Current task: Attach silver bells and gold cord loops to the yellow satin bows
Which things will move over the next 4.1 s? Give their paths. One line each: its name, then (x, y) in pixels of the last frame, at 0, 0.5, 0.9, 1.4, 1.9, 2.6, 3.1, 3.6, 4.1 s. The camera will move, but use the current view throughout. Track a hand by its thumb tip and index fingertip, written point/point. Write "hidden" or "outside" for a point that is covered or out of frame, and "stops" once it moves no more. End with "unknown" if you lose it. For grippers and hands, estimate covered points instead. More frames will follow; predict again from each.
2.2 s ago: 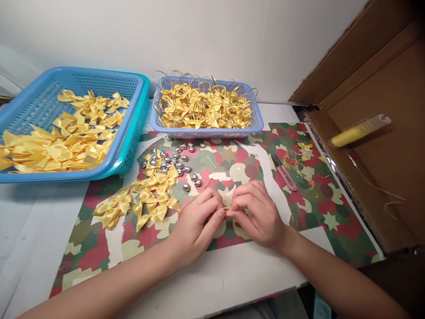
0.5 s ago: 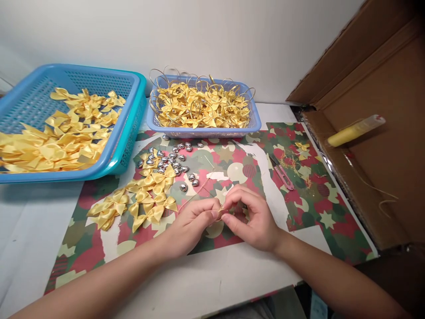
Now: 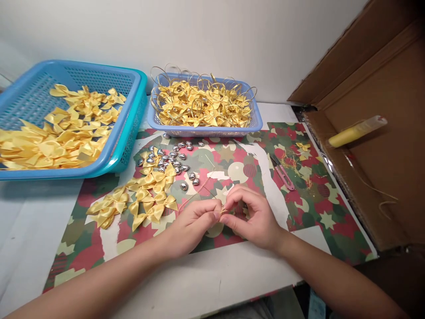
left hand: (223, 209)/(209, 225) (213, 200)/(206, 217) (212, 195)/(207, 214) (218, 197)/(211, 213) (218, 196)/(215, 210) (214, 192)/(212, 207) (214, 193)/(211, 208) (212, 189)/(206, 204) (209, 186)/(202, 202)
right hand: (220, 216)/(228, 215) (222, 222)/(230, 227) (219, 233)/(228, 233) (217, 216)/(223, 212) (224, 215)/(228, 217) (223, 212)/(219, 215) (222, 211)/(220, 214) (220, 215)/(226, 220) (223, 216)/(227, 221)

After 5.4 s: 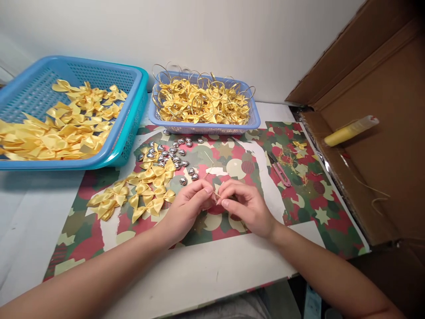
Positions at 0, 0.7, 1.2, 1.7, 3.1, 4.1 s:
gold cord: (216, 197) (225, 194) (228, 195) (222, 192) (287, 167) (300, 139)
pink thread snips: (280, 171) (280, 171) (280, 171) (280, 171) (280, 171) (304, 156)
left hand: (212, 187)/(209, 201) (212, 184)/(207, 200) (212, 184)/(204, 197) (209, 182)/(202, 197) (284, 166)/(277, 183) (303, 135)/(295, 151)
right hand: (222, 202)/(222, 209) (239, 200)/(242, 206) (239, 199)/(245, 205) (244, 199)/(247, 205) (295, 162)/(297, 164) (314, 155)/(297, 164)

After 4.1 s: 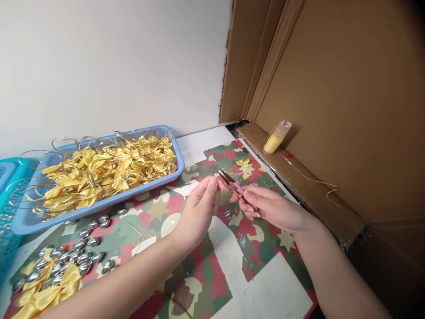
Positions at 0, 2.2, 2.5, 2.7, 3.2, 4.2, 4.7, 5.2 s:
gold cord: (220, 180) outside outside outside outside outside outside outside
pink thread snips: (238, 190) (229, 204) stops
yellow satin bow: hidden hidden hidden hidden outside (103, 281) stops
metal needle: hidden (54, 196) (36, 267) (52, 292) outside (130, 266) (133, 269) (125, 281)
right hand: (242, 190)/(235, 202) (58, 234)/(65, 181) (31, 317)/(59, 261) (77, 310)/(118, 296) outside (144, 260)/(129, 257) (134, 275)/(143, 265) (138, 280)/(127, 289)

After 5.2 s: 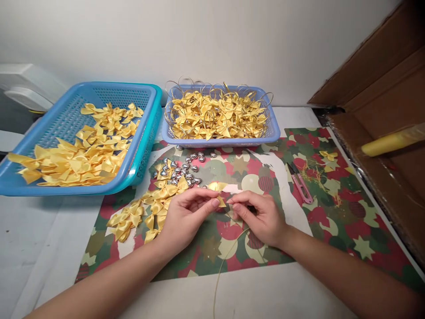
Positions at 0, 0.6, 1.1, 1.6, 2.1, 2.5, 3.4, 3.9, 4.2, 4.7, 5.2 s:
yellow satin bow: (218, 194) (224, 204) (224, 206) (226, 205) (225, 208) (225, 209) (227, 208) (225, 204) (226, 205) (227, 207) (226, 203)
left hand: (221, 201)/(220, 197) (223, 212)/(224, 194) (222, 209)/(223, 194) (225, 211)/(226, 195) (226, 214)/(228, 197) (227, 214)/(229, 197) (228, 213)/(227, 200) (227, 211)/(223, 202) (227, 211)/(224, 200) (229, 214)/(227, 203) (226, 210)/(225, 196)
right hand: (236, 206)/(229, 207) (236, 210)/(231, 219) (236, 212)/(232, 221) (236, 210)/(236, 223) (235, 211)/(228, 218) (235, 208)/(226, 215) (235, 208)/(231, 217) (234, 207)/(231, 216) (234, 208)/(231, 217) (233, 209)/(230, 219) (234, 206)/(230, 211)

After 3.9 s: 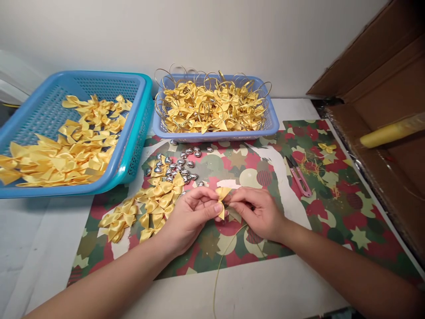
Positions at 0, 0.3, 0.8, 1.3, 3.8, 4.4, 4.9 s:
silver bell: hidden hidden hidden hidden hidden (210, 168) (216, 179)
left hand: (225, 207)/(221, 199) (225, 208)/(222, 196) (227, 210)/(224, 199) (223, 206)/(222, 192) (198, 198)/(199, 187) (211, 175)/(217, 172) (217, 180)/(214, 185)

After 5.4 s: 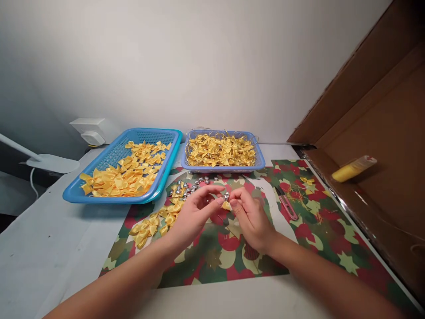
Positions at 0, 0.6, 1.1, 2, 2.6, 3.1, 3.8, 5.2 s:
silver bell: (226, 196) (226, 207) (238, 221) (236, 215) (236, 213) (235, 213) (236, 213) hidden
left hand: (223, 198)/(225, 194) (224, 204)/(223, 203) (223, 199)/(225, 201) (231, 201)/(228, 203) (229, 200)/(223, 200) (231, 206)/(225, 207) (232, 203)/(225, 201) (230, 213)/(227, 216)
right hand: (232, 199)/(231, 207) (232, 202)/(231, 209) (231, 201)/(228, 209) (232, 194)/(231, 203) (237, 200)/(239, 212) (235, 204)/(240, 215) (237, 199)/(239, 214) (232, 206)/(240, 218)

